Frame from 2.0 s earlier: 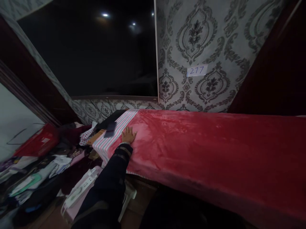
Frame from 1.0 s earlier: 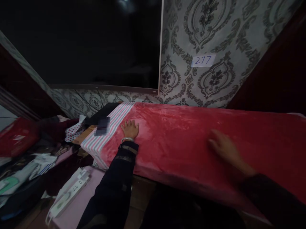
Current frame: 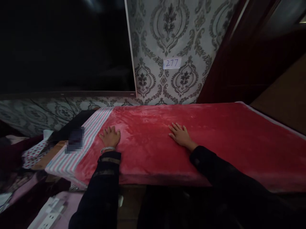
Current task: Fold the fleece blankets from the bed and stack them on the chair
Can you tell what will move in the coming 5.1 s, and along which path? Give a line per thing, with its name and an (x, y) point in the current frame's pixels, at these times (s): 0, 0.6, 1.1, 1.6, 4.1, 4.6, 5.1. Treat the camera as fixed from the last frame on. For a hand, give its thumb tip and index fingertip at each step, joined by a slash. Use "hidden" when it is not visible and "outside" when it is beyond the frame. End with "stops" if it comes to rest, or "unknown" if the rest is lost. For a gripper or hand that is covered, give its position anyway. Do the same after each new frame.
red fleece blanket with striped edge: (175, 139) (175, 138) (175, 137) (186, 138) (181, 137) (175, 145) (176, 144)
left hand: (118, 131)/(114, 127) (118, 130)/(115, 126) (118, 129)/(114, 126) (178, 129)/(176, 122) (138, 114)/(138, 111) unknown
right hand: (169, 133)/(169, 126) (160, 135)/(159, 127) (201, 128)/(200, 123) (201, 129)/(201, 124) unknown

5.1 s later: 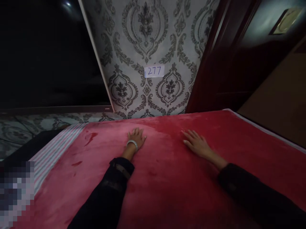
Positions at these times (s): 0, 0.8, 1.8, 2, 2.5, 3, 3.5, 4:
red fleece blanket with striped edge: (167, 172) (168, 160) (171, 153) (168, 152) (167, 153) (174, 148) (180, 155) (184, 157)
right hand: (184, 139)/(182, 133) (193, 122)/(194, 118) (200, 119)/(197, 115) (212, 115)/(210, 112) (231, 116)/(231, 115) (213, 135)/(208, 129) (274, 148)/(273, 142) (285, 160)/(281, 152)

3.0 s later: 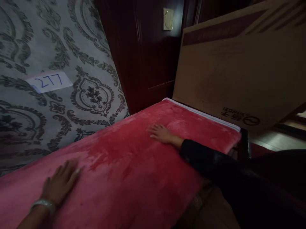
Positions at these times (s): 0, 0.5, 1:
red fleece blanket with striped edge: (115, 172) (116, 181) (117, 185)
left hand: (80, 176)/(82, 165) outside/(109, 202) (127, 228)/(126, 202)
right hand: (151, 136)/(148, 130) (191, 129)/(191, 123) (197, 137)/(196, 130)

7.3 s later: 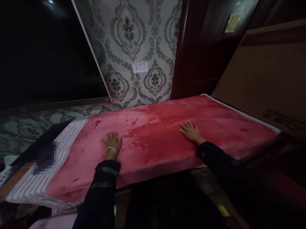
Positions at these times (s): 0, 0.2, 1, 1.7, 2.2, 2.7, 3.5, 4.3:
red fleece blanket with striped edge: (155, 134) (154, 133) (159, 126) (161, 127) (161, 126) (162, 126) (163, 129) (162, 132)
left hand: (119, 136)/(116, 132) (120, 135)/(116, 130) (146, 133)/(144, 126) (143, 135)/(142, 128) (142, 136)/(140, 129) (145, 136)/(145, 127) (155, 135)/(150, 127) (143, 148)/(136, 140)
right hand: (180, 129)/(180, 124) (192, 129)/(192, 123) (236, 124)/(240, 122) (216, 118)/(216, 112) (233, 114)/(232, 111) (242, 123)/(246, 119) (214, 133)/(214, 127) (210, 130)/(211, 125)

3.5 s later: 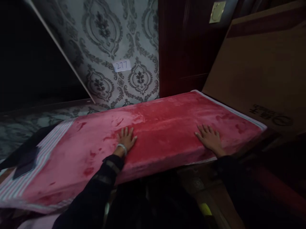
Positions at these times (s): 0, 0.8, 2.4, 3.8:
left hand: (137, 136)/(134, 129) (122, 150)/(117, 143) (109, 142)/(105, 137) (127, 113)/(126, 109)
right hand: (197, 133)/(198, 126) (192, 129)/(195, 124) (175, 126)/(175, 121) (156, 114)/(156, 111)

